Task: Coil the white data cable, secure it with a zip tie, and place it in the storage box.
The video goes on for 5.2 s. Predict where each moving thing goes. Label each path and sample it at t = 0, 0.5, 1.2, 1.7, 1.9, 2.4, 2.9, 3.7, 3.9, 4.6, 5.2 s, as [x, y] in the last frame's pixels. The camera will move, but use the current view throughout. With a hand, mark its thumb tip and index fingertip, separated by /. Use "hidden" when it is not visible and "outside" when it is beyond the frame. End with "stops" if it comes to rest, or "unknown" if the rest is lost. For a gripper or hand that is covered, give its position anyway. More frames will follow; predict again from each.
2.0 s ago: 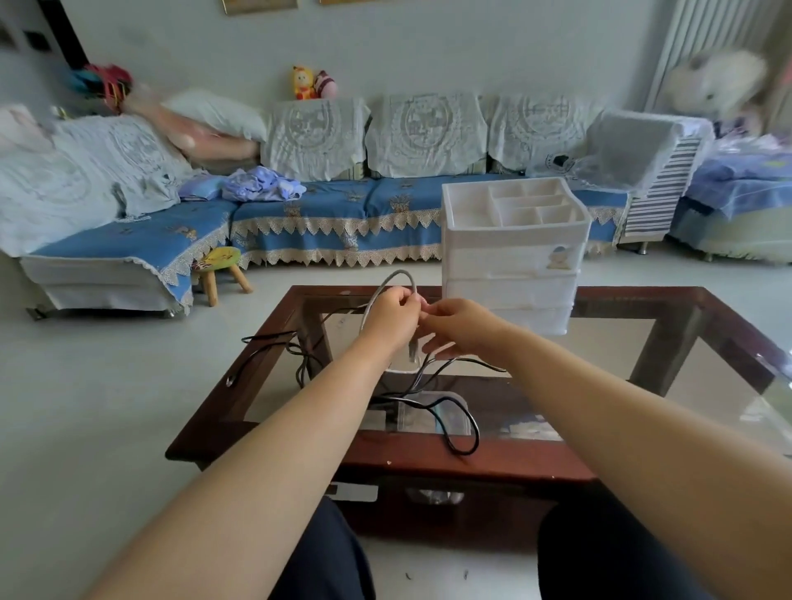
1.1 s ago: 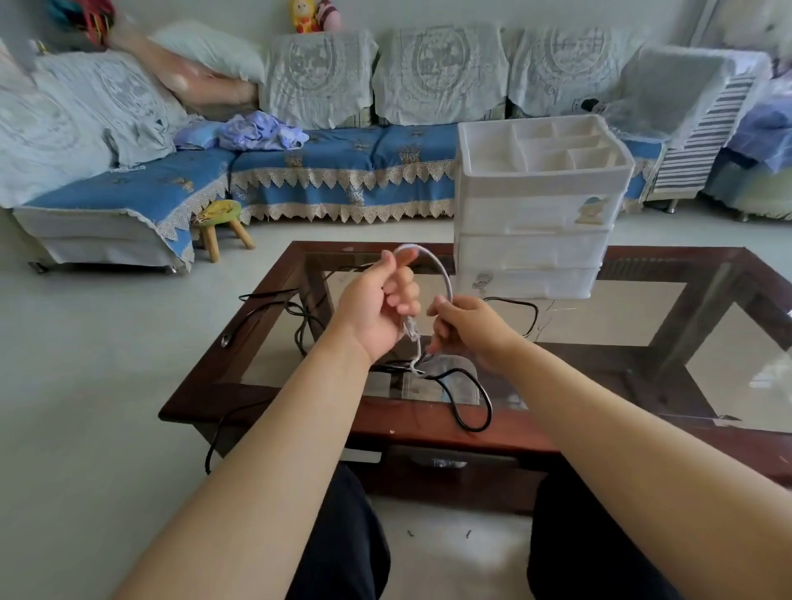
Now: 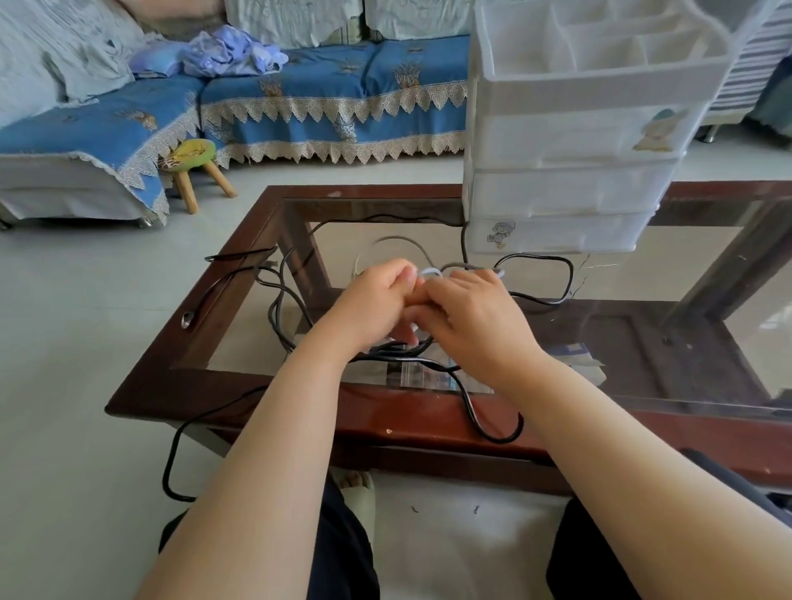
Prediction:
white data cable: [423, 272] [457, 315] [390, 243] [425, 269] [411, 249] [430, 257] [355, 244] [477, 324] [466, 289] [442, 290] [425, 275]
left hand: [409, 262]/[416, 295] [436, 259]/[466, 302] [333, 229]/[327, 235] [377, 243]/[375, 259] [364, 231]/[358, 246] [378, 236]/[368, 250] [296, 225]/[310, 233] [458, 263]/[468, 300] [418, 227]/[434, 268] [383, 239]/[391, 255] [401, 244]/[434, 270]
right hand: [407, 307]/[418, 309] [479, 239]/[503, 286] [465, 278]/[461, 285] [466, 271]/[506, 225] [489, 263]/[477, 287] [495, 245]/[487, 273] [473, 278]/[475, 277] [476, 265]/[494, 266] [515, 242]/[509, 282] [487, 316]/[465, 303] [427, 333]/[437, 329]

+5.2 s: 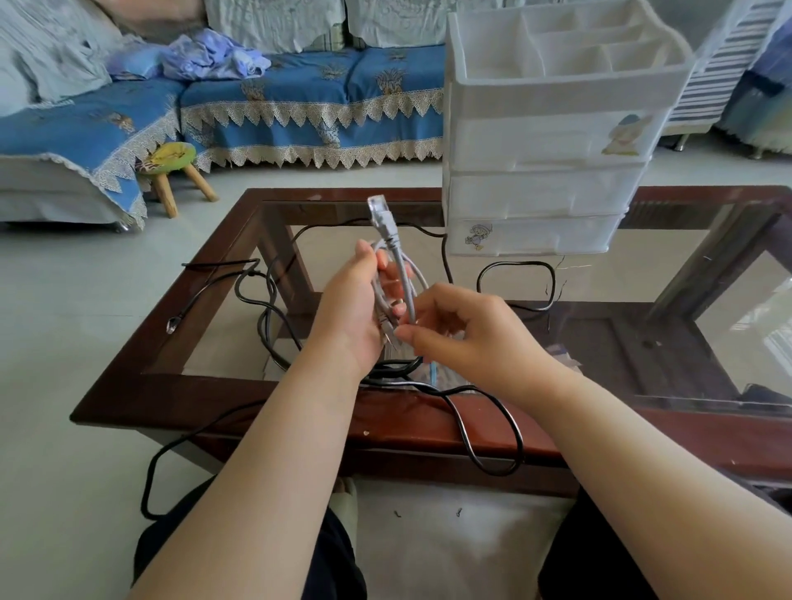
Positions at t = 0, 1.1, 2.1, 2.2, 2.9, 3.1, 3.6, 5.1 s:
white data cable: [396, 272] [455, 342] [460, 313] [459, 313] [436, 314] [436, 312] [435, 341] [418, 413]
thin white zip tie: hidden [591, 261] hidden hidden [591, 279] [500, 255] [417, 281] [425, 326]
left hand: [373, 243]/[405, 268] [435, 287]/[449, 301] [438, 260]/[445, 298] [440, 261]/[446, 298] [418, 260]/[428, 297] [422, 258]/[433, 294] [440, 284]/[440, 322] [435, 346]/[432, 345]
right hand: [398, 330]/[408, 326] [443, 285]/[443, 284] [572, 273]/[573, 260] [566, 275]/[574, 273] [601, 279]/[604, 292] [505, 249]/[503, 263] [427, 315]/[448, 287] [420, 341]/[431, 372]

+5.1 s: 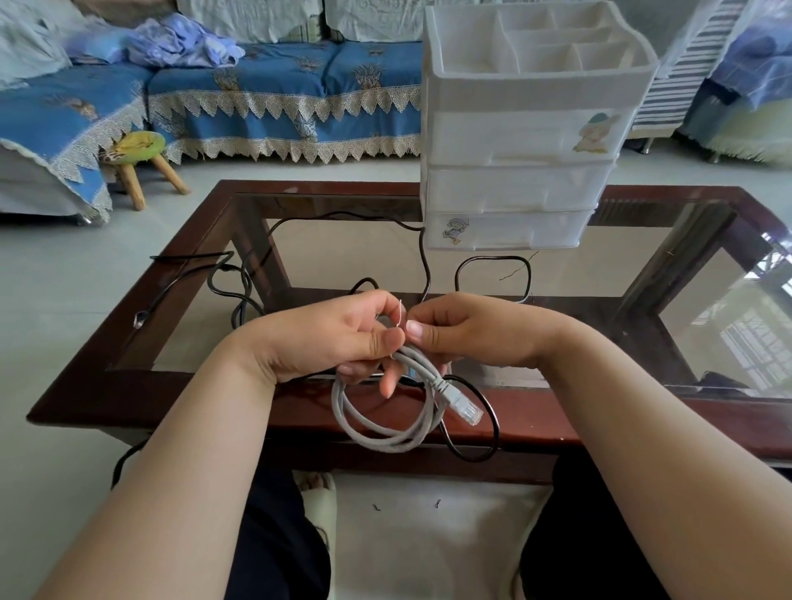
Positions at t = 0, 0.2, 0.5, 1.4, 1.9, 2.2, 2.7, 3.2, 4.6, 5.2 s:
white data cable: [394, 402] [382, 407] [372, 440] [394, 370] [310, 300] [327, 297] [405, 319] [406, 332] [341, 290] [409, 335]
thin white zip tie: [401, 315] [397, 330] [387, 365] [386, 316] [398, 309] [405, 305] [416, 300] [399, 306] [420, 310] hidden
left hand: [410, 335]/[408, 335] [406, 362]/[421, 319] [399, 399]/[421, 379] [411, 336]/[411, 291] [375, 303]/[393, 260] [372, 326]/[398, 292] [388, 312]/[396, 297] [393, 316]/[394, 287] [383, 309]/[410, 228] [391, 322]/[408, 241]
right hand: [396, 330]/[407, 361] [382, 343]/[406, 370] [376, 376]/[409, 393] [384, 315]/[404, 328] [400, 307]/[411, 332] [412, 306]/[427, 328] [417, 287]/[418, 310] [405, 306]/[413, 308] [414, 300]/[431, 319] [412, 313]/[415, 310]

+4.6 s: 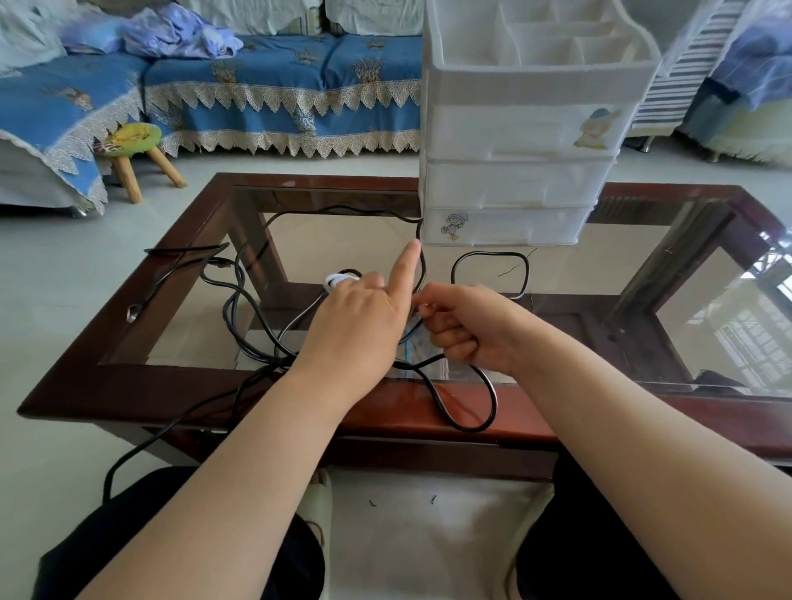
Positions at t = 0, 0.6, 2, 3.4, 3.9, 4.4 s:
white data cable: [339, 283] [407, 330] [450, 284] [429, 230] [439, 225] [472, 225]
thin white zip tie: [418, 304] hidden [448, 246] hidden hidden hidden
white plastic drawer with gray sticker: [504, 225] [504, 225] [504, 225] [500, 229] [507, 258] [507, 258]
left hand: [381, 303]/[409, 221] [389, 317]/[407, 235] [452, 252]/[450, 234] [408, 190]/[419, 202] [398, 204]/[418, 209] [418, 199]/[427, 229]
right hand: [412, 294]/[429, 313] [410, 307]/[413, 305] [448, 247]/[438, 240] [504, 202]/[513, 216] [494, 178]/[494, 167] [500, 218]/[503, 216]

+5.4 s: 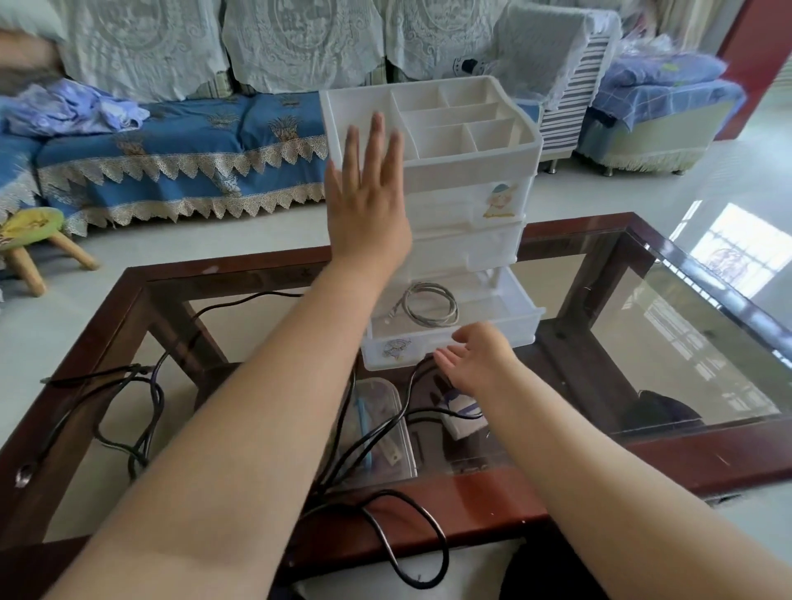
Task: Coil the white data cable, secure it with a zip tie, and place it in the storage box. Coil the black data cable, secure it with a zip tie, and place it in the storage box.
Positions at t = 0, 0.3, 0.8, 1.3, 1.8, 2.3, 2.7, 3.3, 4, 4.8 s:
black data cable: [139, 427] [139, 427] [139, 427] [139, 427] [139, 427] [155, 505] [186, 476] [194, 413] [202, 381] [218, 423]
white plastic drawer with gray sticker: [452, 327] [449, 319] [438, 289] stops
left hand: [382, 204]/[390, 127] [390, 208]/[394, 160] [387, 209]/[397, 160] [361, 363]/[345, 310] [302, 481]/[286, 465] [159, 455]/[104, 454] [209, 453]/[188, 414] [54, 495]/outside [81, 450]/[91, 453] [179, 454]/[156, 507]
right hand: [450, 339]/[451, 338] [430, 329]/[440, 318] [435, 310]/[451, 292] [461, 343]/[447, 340] [346, 472]/[354, 445] [276, 524]/[296, 489] [253, 434]/[253, 432] [264, 433]/[245, 445] [335, 352]/[307, 378] [259, 411]/[276, 397]

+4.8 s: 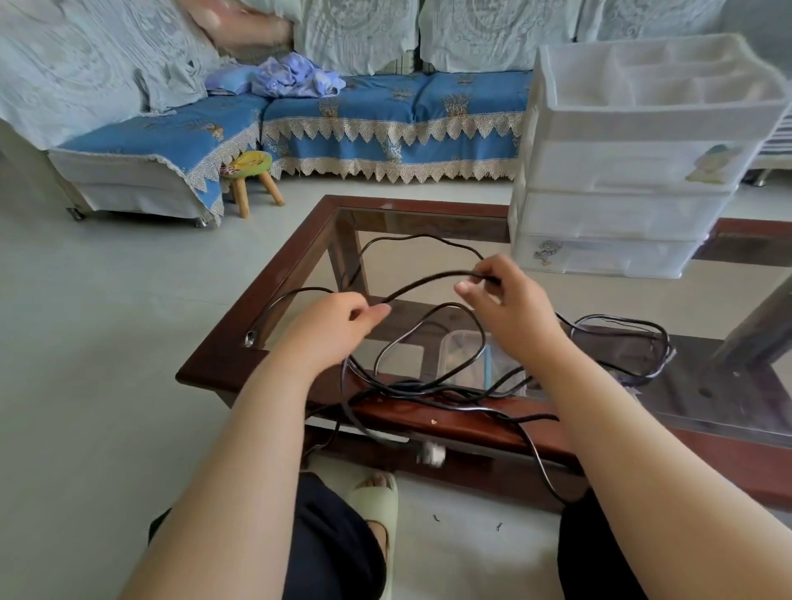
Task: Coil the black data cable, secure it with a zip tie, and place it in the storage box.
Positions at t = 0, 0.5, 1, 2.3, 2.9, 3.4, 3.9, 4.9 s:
black data cable: [433, 277] [450, 247] [402, 336] [457, 329] [450, 308] [448, 313] [437, 307] [379, 315]
left hand: [391, 300]/[367, 333] [353, 274]/[360, 302] [368, 247]/[402, 251] [437, 321]/[444, 365] [422, 281]/[423, 328] [421, 285]/[441, 309] [408, 268]/[411, 302] [341, 242]/[352, 271]
right hand: [455, 284]/[466, 281] [518, 245]/[523, 256] [400, 367]/[414, 359] [458, 319]/[486, 320] [476, 271]/[504, 308] [470, 275]/[498, 312] [472, 277]/[498, 298] [461, 351]/[455, 346]

